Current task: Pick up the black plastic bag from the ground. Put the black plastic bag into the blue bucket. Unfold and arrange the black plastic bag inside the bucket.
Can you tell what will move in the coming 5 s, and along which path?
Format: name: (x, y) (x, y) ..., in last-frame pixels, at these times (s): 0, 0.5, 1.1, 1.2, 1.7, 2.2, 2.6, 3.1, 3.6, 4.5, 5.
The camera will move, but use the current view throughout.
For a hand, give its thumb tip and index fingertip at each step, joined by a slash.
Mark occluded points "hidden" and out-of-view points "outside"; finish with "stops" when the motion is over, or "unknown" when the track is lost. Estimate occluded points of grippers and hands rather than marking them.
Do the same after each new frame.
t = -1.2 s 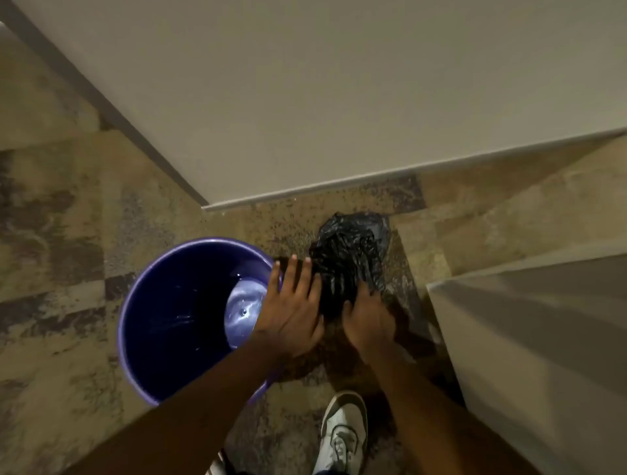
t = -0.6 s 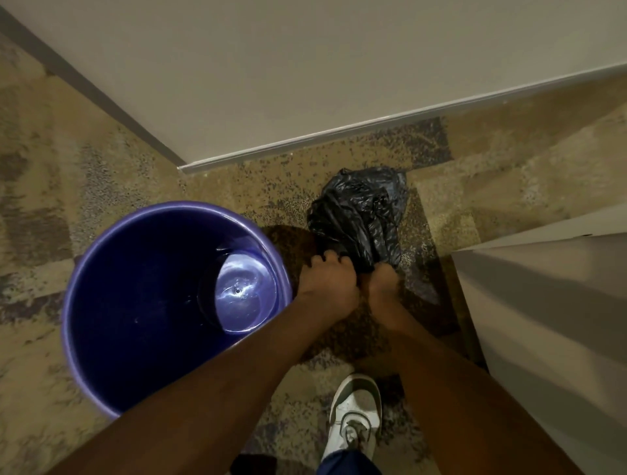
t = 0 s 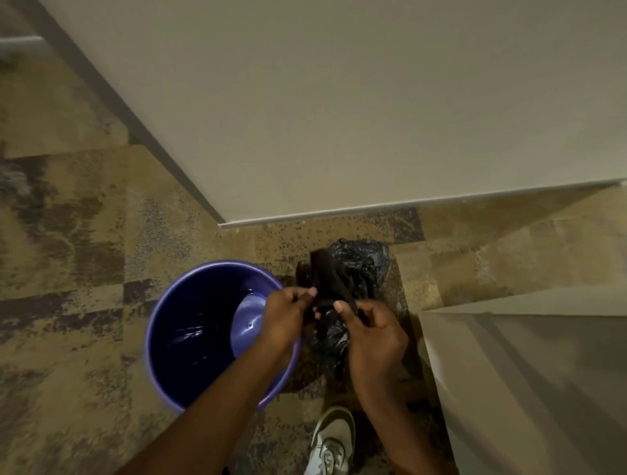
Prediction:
black plastic bag: (330, 306) (198, 300) (198, 383) (203, 384) (223, 358) (205, 361) (209, 377) (231, 349) (236, 315) (233, 315) (226, 317)
left hand: (313, 291)/(321, 302) (126, 348)/(114, 332) (129, 396)/(69, 408) (161, 395)/(95, 367) (243, 375)/(243, 362) (104, 352)/(116, 356) (116, 364)/(110, 356) (132, 323)/(147, 315) (159, 264)/(150, 286) (166, 269)/(153, 300) (214, 329)/(208, 289)
right hand: (339, 307)/(348, 305) (272, 330)/(271, 336) (249, 399)/(251, 366) (236, 399)/(228, 359) (225, 346)/(227, 319) (289, 331)/(291, 331) (299, 327)/(315, 332) (314, 319)/(318, 323) (296, 257)/(300, 275) (297, 288)/(307, 306) (263, 346)/(268, 317)

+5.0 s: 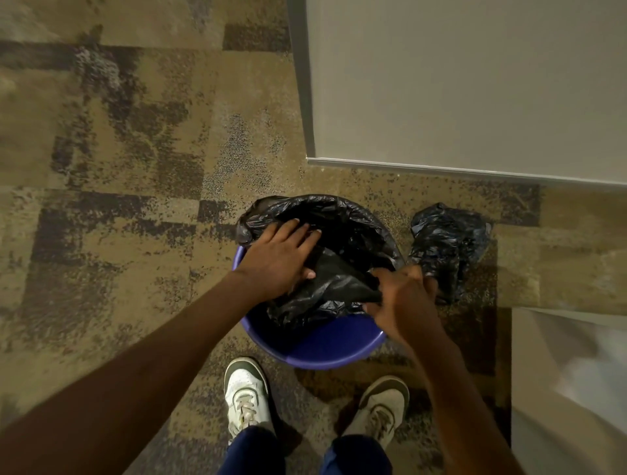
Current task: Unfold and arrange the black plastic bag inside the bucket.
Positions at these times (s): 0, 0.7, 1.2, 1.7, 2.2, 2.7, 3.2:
black plastic bag: (323, 261) (321, 291) (316, 280) (316, 281) (315, 280) (313, 278) (324, 277)
left hand: (315, 272)/(314, 226) (233, 325)/(231, 311) (221, 294)/(225, 283) (259, 220)/(251, 219) (254, 206)/(247, 227) (245, 202)/(256, 215) (267, 244)/(254, 224)
right hand: (366, 303)/(374, 273) (362, 397)/(365, 404) (351, 390)/(352, 391) (358, 353)/(354, 348) (392, 281)/(399, 266) (382, 274)/(411, 259) (327, 298)/(335, 281)

